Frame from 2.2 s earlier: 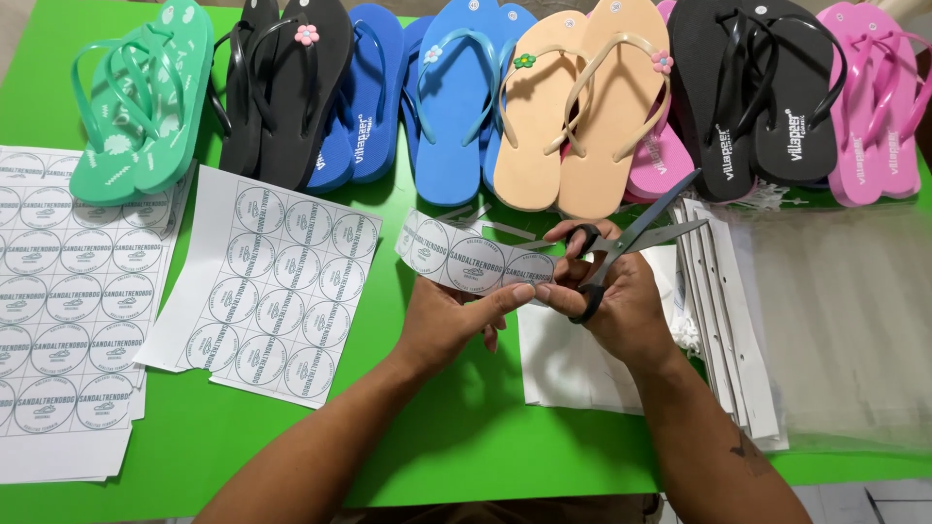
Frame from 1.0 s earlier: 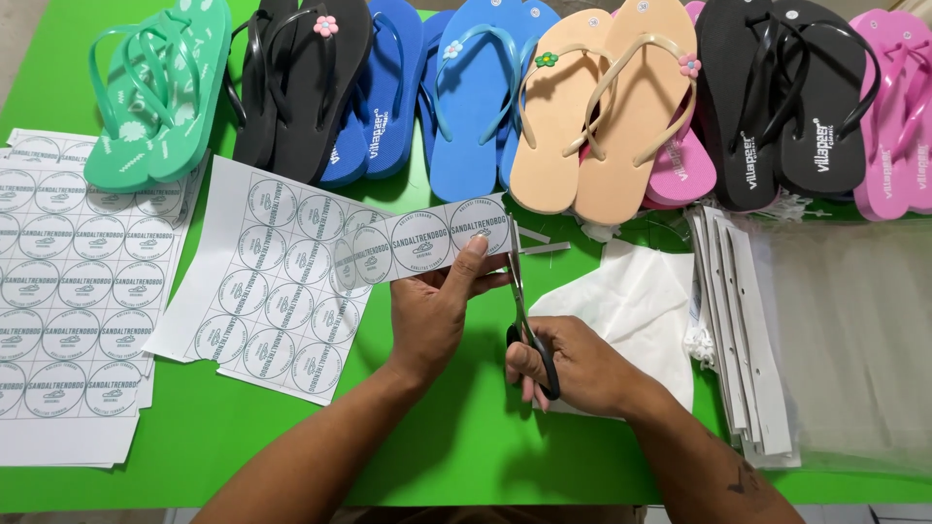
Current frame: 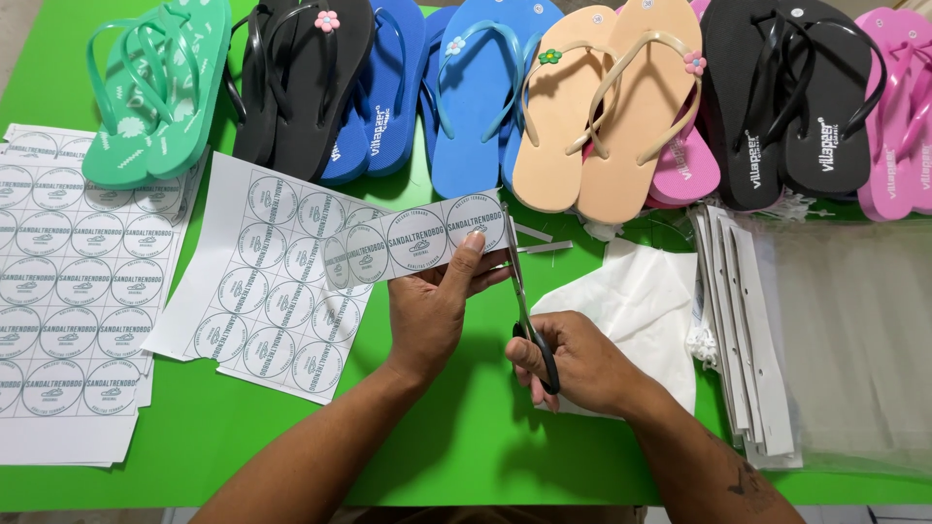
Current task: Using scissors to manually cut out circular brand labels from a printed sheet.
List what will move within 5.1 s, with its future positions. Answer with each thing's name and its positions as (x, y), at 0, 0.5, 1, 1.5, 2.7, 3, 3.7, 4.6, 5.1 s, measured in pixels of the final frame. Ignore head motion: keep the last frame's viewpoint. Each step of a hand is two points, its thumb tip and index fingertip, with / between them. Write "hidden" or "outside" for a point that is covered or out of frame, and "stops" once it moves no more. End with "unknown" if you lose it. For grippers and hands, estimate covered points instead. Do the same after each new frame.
black-handled scissors: (523, 309) (523, 306) (519, 306) (523, 306) (645, 257) (671, 254) (571, 268) (512, 306) (513, 303)
paper strip of round labels: (417, 239) (416, 238) (413, 238) (421, 241) (466, 250) (466, 242) (407, 209) (427, 227) (426, 227)
left hand: (481, 242)/(480, 226) (479, 241)/(478, 226) (479, 241)/(480, 232) (488, 247)/(485, 239) (506, 248)/(495, 239) (506, 258)/(495, 259) (453, 221)/(446, 219) (475, 232)/(483, 238) (475, 235)/(487, 243)
right hand: (502, 339)/(521, 378) (500, 342)/(525, 379) (496, 344)/(523, 379) (500, 338)/(523, 373) (556, 270)/(595, 251) (582, 255)/(616, 239) (552, 290)/(518, 328) (503, 357)/(508, 384) (503, 352)/(514, 378)

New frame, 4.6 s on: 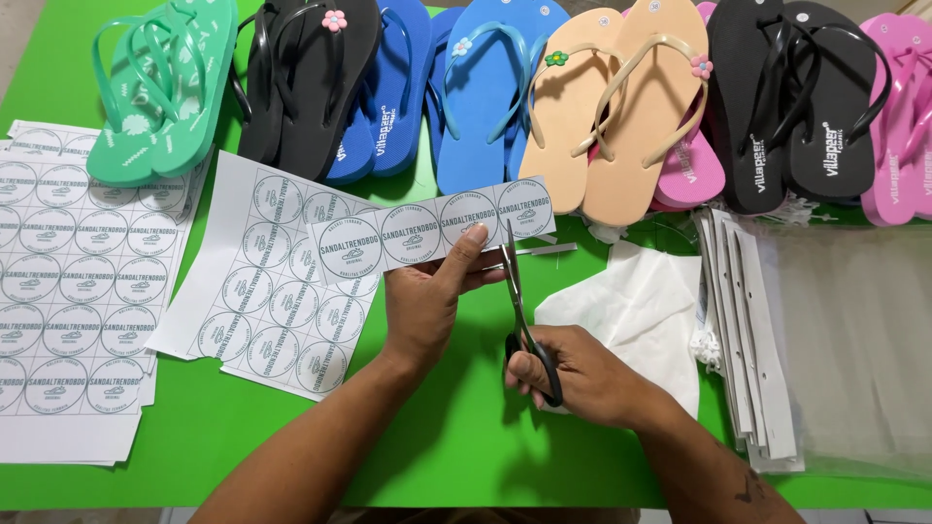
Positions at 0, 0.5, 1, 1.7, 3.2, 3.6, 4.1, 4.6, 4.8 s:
right hand: (510, 359)/(513, 386) (509, 354)/(520, 381) (508, 342)/(520, 380) (506, 341)/(520, 379) (500, 346)/(524, 378) (503, 356)/(527, 375) stops

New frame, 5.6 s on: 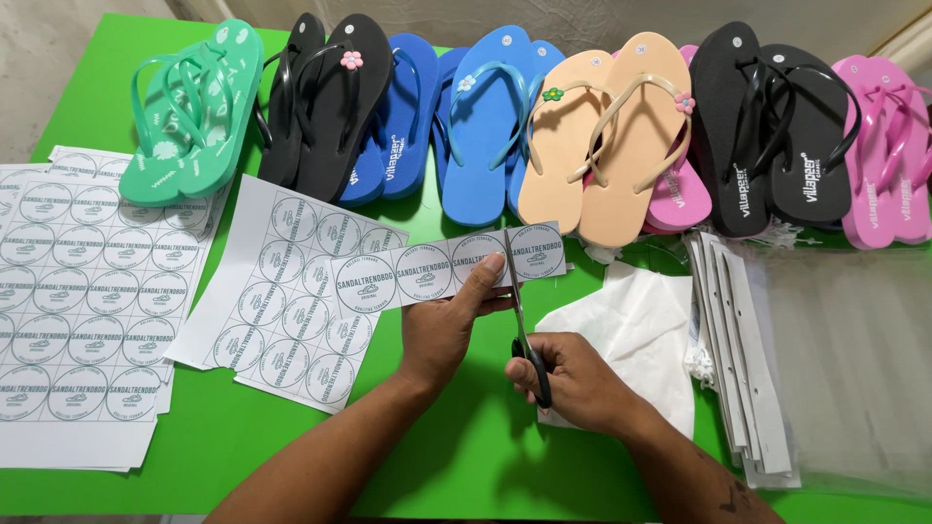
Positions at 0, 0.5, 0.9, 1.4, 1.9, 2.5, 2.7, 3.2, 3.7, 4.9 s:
black-handled scissors: (520, 317) (519, 317) (519, 317) (522, 316) (520, 313) (637, 267) (659, 267) (630, 279) (686, 267) (609, 268)
paper strip of round labels: (449, 268) (449, 267) (448, 268) (453, 273) (451, 271) (377, 267) (430, 268) (459, 283) (494, 267) (452, 231)
left hand: (500, 265)/(507, 263) (500, 263)/(506, 264) (500, 264)/(504, 263) (505, 267)/(513, 269) (501, 269)/(492, 265) (446, 248)/(458, 270) (506, 267)/(487, 323) (533, 294)/(519, 339) (506, 278)/(499, 308) (467, 252)/(472, 271)
right hand: (504, 365)/(524, 386) (502, 364)/(527, 386) (501, 363)/(526, 386) (505, 360)/(525, 385) (504, 343)/(524, 386) (593, 273)/(581, 296) (606, 270)/(587, 268) (544, 304)/(573, 280) (593, 270)/(623, 258) (613, 279)/(546, 305)

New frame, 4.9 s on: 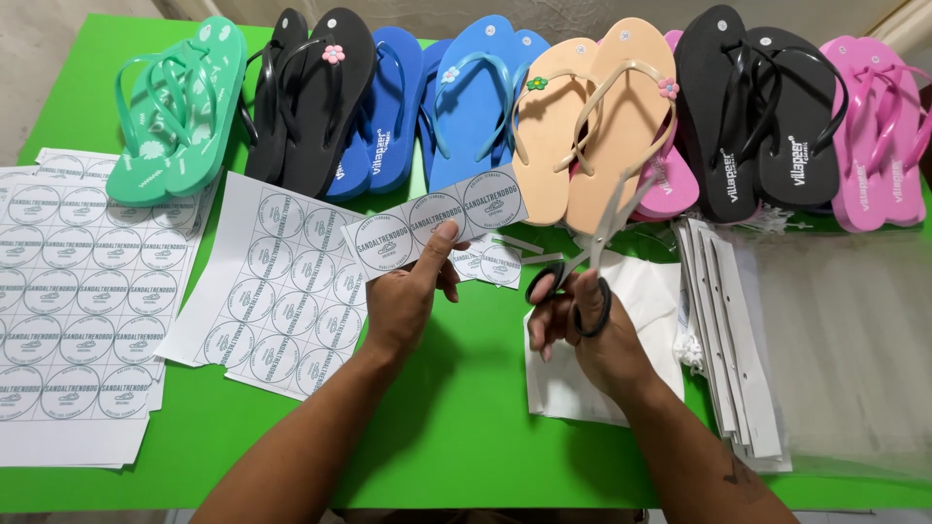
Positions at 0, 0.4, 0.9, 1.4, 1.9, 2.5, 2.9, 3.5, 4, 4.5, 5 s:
black-handled scissors: (593, 255) (513, 313) (503, 309) (502, 305) stops
paper strip of round labels: (435, 221) (423, 216) (443, 230) (449, 233) (449, 233) (449, 235) stops
left hand: (451, 242)/(458, 261) (443, 229)/(447, 272) (465, 239)/(480, 252) (469, 242)/(481, 247) (469, 241)/(481, 245) (467, 241)/(481, 241) (466, 241)/(480, 237) (466, 240)/(482, 239) (465, 239)/(481, 239) (467, 235)/(482, 252) (465, 235)/(480, 243)
right hand: (596, 266)/(533, 294) (521, 352)/(500, 384) (500, 358)/(510, 382) (495, 355)/(513, 381) (494, 355)/(514, 381) (493, 355)/(515, 381) (494, 355)/(516, 381) (493, 355)/(518, 379) (491, 356)/(521, 380) stops

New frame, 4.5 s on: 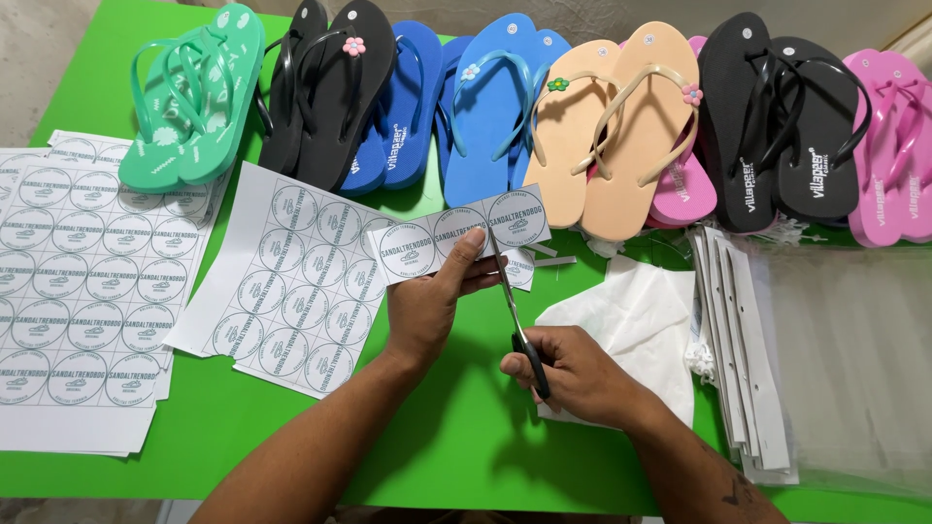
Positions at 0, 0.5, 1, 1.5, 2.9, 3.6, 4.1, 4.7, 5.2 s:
left hand: (487, 236)/(499, 253) (485, 236)/(498, 244) (487, 241)/(499, 243) (487, 244)/(486, 243) (487, 243)/(482, 234) stops
right hand: (501, 363)/(538, 378) (501, 363)/(535, 376) (502, 361)/(534, 376) (502, 357)/(523, 382) stops

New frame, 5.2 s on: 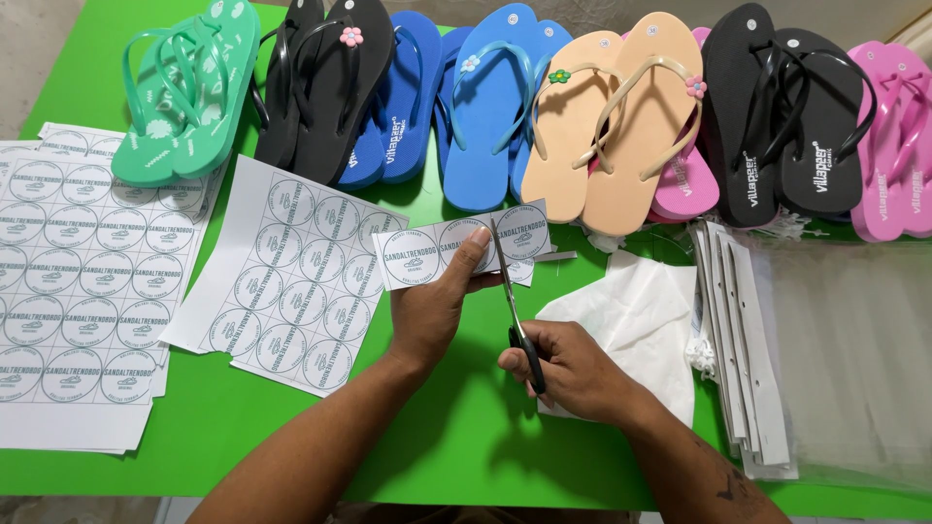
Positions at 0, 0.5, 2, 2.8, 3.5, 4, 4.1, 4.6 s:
black-handled scissors: (513, 303) (512, 301) (514, 300) (516, 302) (588, 262) (657, 259) (662, 259) (619, 257)
paper strip of round labels: (463, 245) (468, 249) (472, 255) (468, 254) (414, 248) (435, 252) (426, 254) (454, 253)
left hand: (487, 236)/(478, 225) (491, 237)/(482, 225) (494, 242)/(485, 225) (492, 241)/(483, 231) (449, 233)/(440, 238) (462, 236)/(461, 229) (464, 236)/(470, 225) (494, 262)/(478, 258)
right hand: (499, 350)/(519, 376) (499, 351)/(516, 376) (500, 345)/(516, 372) (501, 343)/(521, 379) (568, 282)/(566, 325) (617, 252)/(592, 265) (630, 248)/(598, 262) (564, 276)/(553, 274)

